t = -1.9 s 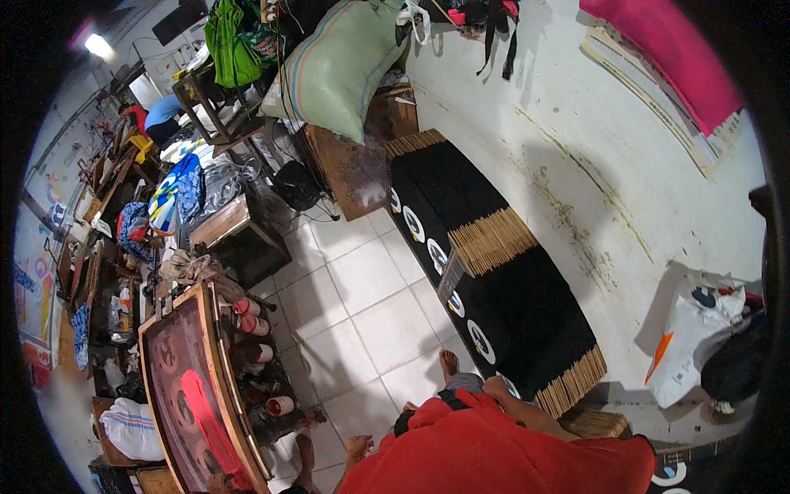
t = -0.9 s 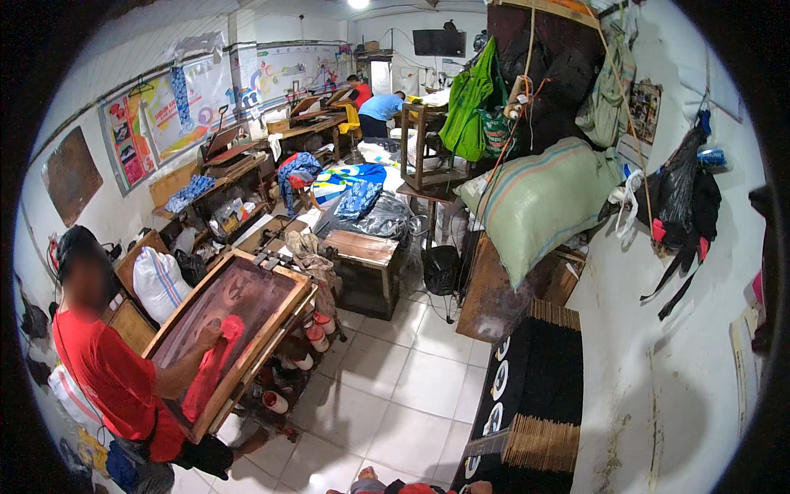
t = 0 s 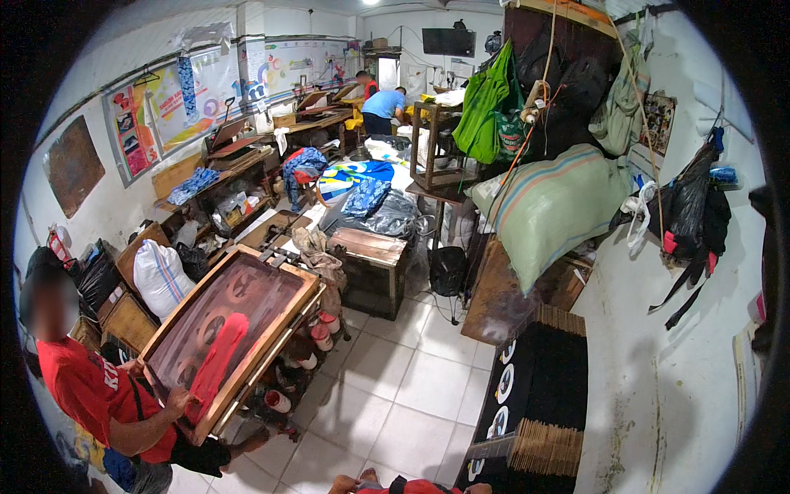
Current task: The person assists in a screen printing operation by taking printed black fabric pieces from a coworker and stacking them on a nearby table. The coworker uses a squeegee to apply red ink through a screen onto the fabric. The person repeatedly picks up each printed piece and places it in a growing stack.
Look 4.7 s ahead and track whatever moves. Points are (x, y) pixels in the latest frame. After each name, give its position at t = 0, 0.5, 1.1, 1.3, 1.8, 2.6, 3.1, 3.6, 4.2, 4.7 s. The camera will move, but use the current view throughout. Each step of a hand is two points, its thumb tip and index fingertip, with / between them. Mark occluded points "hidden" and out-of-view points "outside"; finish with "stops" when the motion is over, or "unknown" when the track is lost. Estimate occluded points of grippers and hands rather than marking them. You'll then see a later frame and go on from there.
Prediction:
left hand: (357, 480)/(358, 483) (360, 488)/(359, 490) (359, 490)/(358, 493) (361, 488)/(358, 491) (358, 487)/(355, 490) (360, 491)/(356, 493) (268, 461)/(271, 465) (312, 458)/(313, 460) (243, 448)/(239, 452) (194, 428)/(195, 431)
right hand: (463, 490)/outside (466, 487)/(469, 490) (463, 488)/(463, 488) (468, 488)/(467, 487) (463, 489)/(463, 489) (462, 484)/(461, 485) (455, 469)/(455, 472) (407, 447)/(406, 449) (408, 450)/(409, 453) (260, 362)/(261, 363)

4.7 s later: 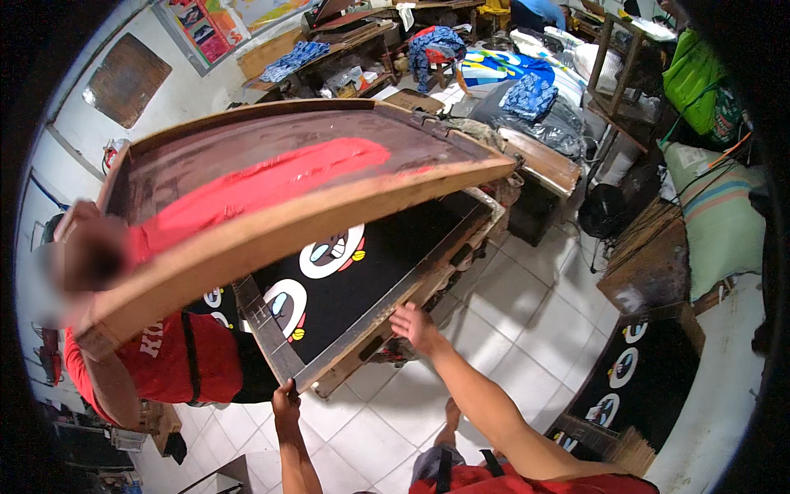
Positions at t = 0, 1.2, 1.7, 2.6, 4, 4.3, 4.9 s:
board with black cat-print fabric: (336, 253) (573, 385) (584, 412) (577, 403) (619, 371) stops
left hand: (289, 381)/(290, 384) (554, 323)/(515, 256) (732, 356)/(682, 369) (622, 405)/(639, 376) (443, 463)/(441, 463) (448, 456)/(443, 457) (457, 451)/(451, 453)
right hand: (402, 310)/(401, 308) outside outside/(546, 493) (604, 451)/(612, 444) (635, 388)/(639, 389) (635, 385)/(640, 386) (641, 383)/(647, 384)

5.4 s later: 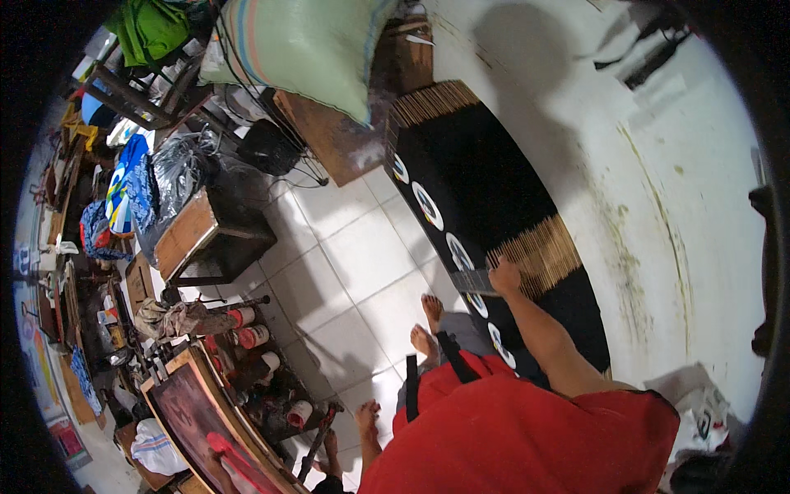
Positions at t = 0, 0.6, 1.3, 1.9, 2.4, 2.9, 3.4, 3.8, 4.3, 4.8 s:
left hand: (373, 402)/(374, 403) (338, 407)/(340, 407) (360, 411)/(364, 410) (401, 419)/(401, 418) (429, 422)/(427, 419) (413, 411)/(412, 412) (425, 431)/(422, 434) (423, 422)/(422, 424) (433, 433)/(431, 430) (440, 431)/(438, 426)
right hand: (494, 271)/(504, 260) (489, 307)/(496, 287) (457, 337)/(463, 314) (493, 342)/(496, 337) (514, 338)/(517, 323) unknown

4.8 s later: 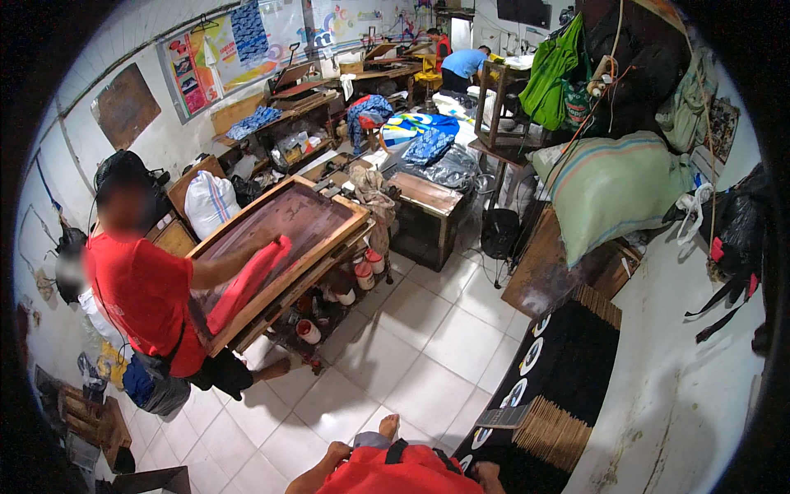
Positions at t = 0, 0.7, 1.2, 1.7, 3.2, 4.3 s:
board with black cat-print fabric: hidden hidden hidden (269, 262) (346, 315) (415, 446)
left hand: (351, 454)/(353, 451) (350, 447)/(353, 442) (339, 461)/(343, 455) (325, 412)/(326, 414) (237, 318)/(235, 313) (475, 361)/(455, 323)
right hand: (474, 467)/(476, 470) (462, 445)/(463, 448) (459, 461)/(461, 465) (442, 444)/(441, 447) (387, 401)/(392, 393) outside

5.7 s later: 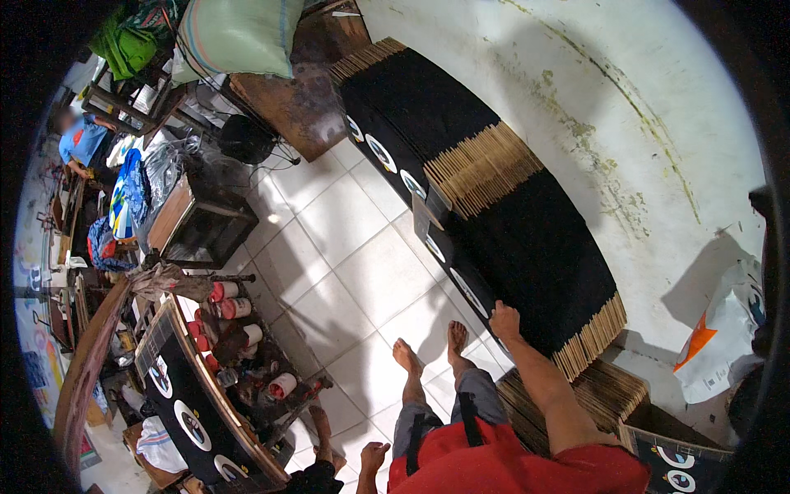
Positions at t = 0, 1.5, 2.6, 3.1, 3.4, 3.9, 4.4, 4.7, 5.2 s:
board with black cat-print fabric: (470, 294) (477, 287) (420, 260) stops
left hand: (387, 445)/(381, 446) (367, 429)/(364, 430) (329, 387)/(332, 387) (368, 367)/(371, 366) (383, 362)/(383, 365) (369, 355)/(368, 349) (374, 366)/(373, 365) (369, 364)/(374, 369) (379, 369)/(378, 364)
right hand: (494, 314)/(498, 309) (506, 305)/(511, 300) (480, 352)/(484, 352) (467, 256)/(469, 256) (451, 234)/(453, 234) (457, 274)/(460, 270) (433, 267)/(435, 267) (447, 278)/(447, 273) (443, 274)/(444, 272)

